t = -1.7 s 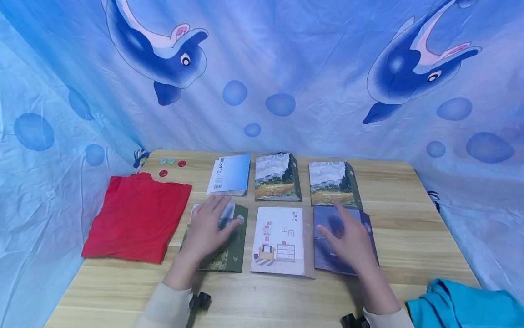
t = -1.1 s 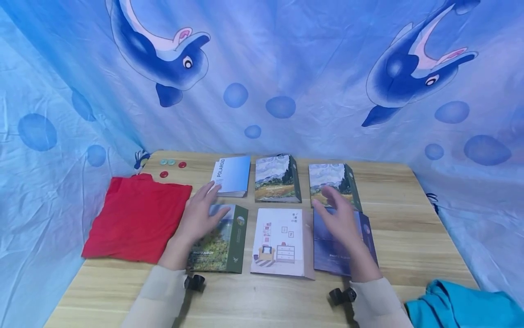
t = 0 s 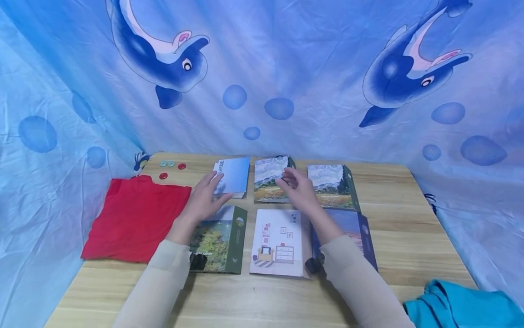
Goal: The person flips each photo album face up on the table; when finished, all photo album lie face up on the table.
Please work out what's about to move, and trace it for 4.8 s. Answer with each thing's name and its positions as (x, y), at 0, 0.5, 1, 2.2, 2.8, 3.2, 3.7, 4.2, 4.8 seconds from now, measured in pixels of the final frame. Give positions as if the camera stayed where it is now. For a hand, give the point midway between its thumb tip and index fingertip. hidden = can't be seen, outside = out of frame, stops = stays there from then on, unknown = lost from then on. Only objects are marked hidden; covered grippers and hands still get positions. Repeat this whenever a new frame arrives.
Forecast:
light blue Polaroid photo album: (229, 178) (229, 178) (229, 178) (233, 172) (239, 168) (236, 169) (231, 168) (226, 171) (228, 177)
left hand: (221, 185) (224, 181) (226, 183) (226, 180) (228, 175) (224, 174) (217, 174) (205, 177) (206, 185)
right hand: (276, 174) (259, 170) (240, 183) (235, 180) (240, 171) (236, 171) (231, 176) (228, 182) (234, 182)

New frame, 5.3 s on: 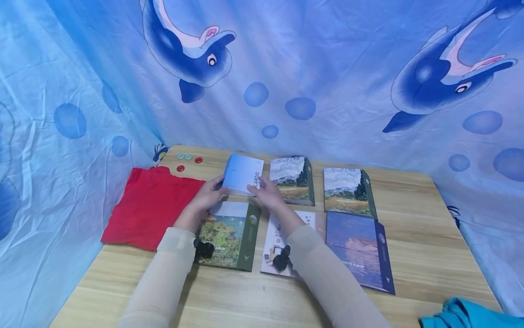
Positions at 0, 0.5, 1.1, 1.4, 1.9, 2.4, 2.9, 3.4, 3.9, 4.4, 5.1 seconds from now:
wheat field painting photo album: (292, 180) (292, 180) (292, 180) (292, 180) (292, 180) (292, 180) (292, 179) (297, 176) (305, 173) (300, 173) (296, 173)
left hand: (221, 180) (224, 176) (249, 175) (262, 181) (277, 188) (285, 192) (281, 192) (285, 189) (296, 182) (293, 177) (287, 178)
right hand: (248, 181) (256, 176) (290, 163) (304, 170) (314, 181) (311, 185) (308, 187) (308, 181) (310, 171) (304, 172) (299, 177)

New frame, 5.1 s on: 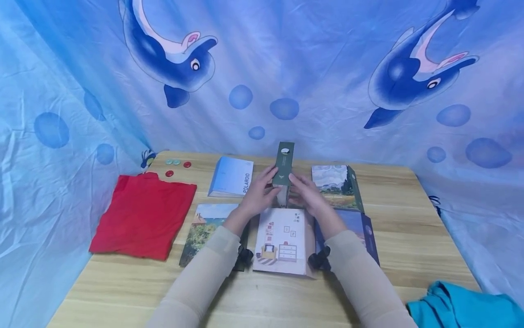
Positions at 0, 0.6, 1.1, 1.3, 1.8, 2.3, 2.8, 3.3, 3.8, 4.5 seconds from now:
left hand: (275, 177) (261, 183) (262, 188) (263, 186) (263, 184) (268, 178) (281, 180) (299, 182) (315, 187) (322, 192)
right hand: (287, 176) (289, 187) (289, 187) (291, 185) (293, 186) (301, 181) (321, 175) (339, 177) (353, 180) (356, 188)

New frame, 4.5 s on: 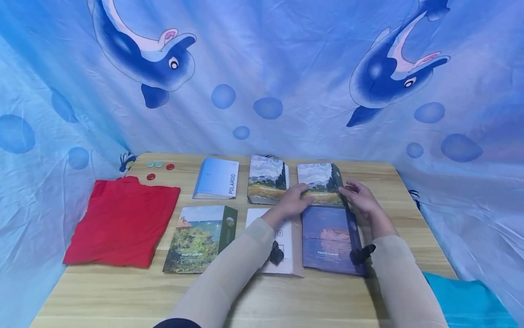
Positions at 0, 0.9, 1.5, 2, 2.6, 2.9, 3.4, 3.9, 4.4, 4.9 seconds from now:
wheat field painting photo album: (320, 185) (321, 182) (322, 179) (325, 175) (324, 173) (317, 172) (306, 170) (307, 173) (318, 178) (318, 180)
left hand: (308, 191) (308, 192) (312, 193) (314, 191) (318, 181) (315, 174) (303, 175) (296, 177) (304, 183) (302, 184)
right hand: (340, 185) (339, 182) (337, 175) (333, 170) (329, 163) (320, 164) (314, 170) (316, 179) (329, 181) (333, 182)

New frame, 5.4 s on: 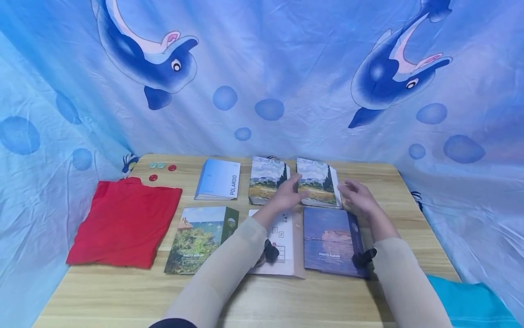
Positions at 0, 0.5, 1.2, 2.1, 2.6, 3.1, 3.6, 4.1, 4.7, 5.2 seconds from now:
left hand: (302, 183) (305, 193) (316, 221) (323, 244) (323, 244) (285, 227) (250, 228) (213, 232) (185, 235) (184, 235)
right hand: (339, 184) (347, 193) (354, 217) (355, 230) (358, 227) (325, 218) (287, 219) (252, 229) (224, 234) (224, 231)

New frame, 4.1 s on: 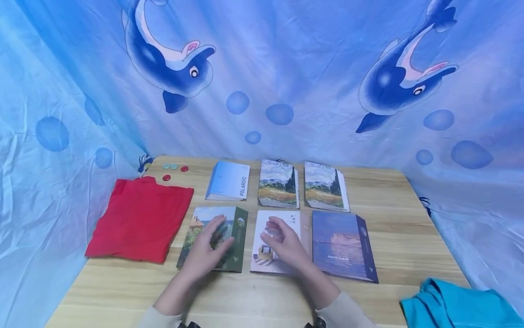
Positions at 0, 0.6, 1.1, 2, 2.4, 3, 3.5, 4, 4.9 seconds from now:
green garden painting photo album: (213, 239) (213, 239) (217, 238) (226, 230) (234, 227) (233, 225) (225, 224) (220, 224) (218, 229)
left hand: (224, 229) (197, 232) (196, 231) (211, 231) (217, 226) (225, 220) (211, 218) (204, 218) (194, 220)
right hand: (261, 227) (234, 231) (234, 229) (229, 221) (234, 214) (233, 212) (228, 218) (228, 219) (226, 229)

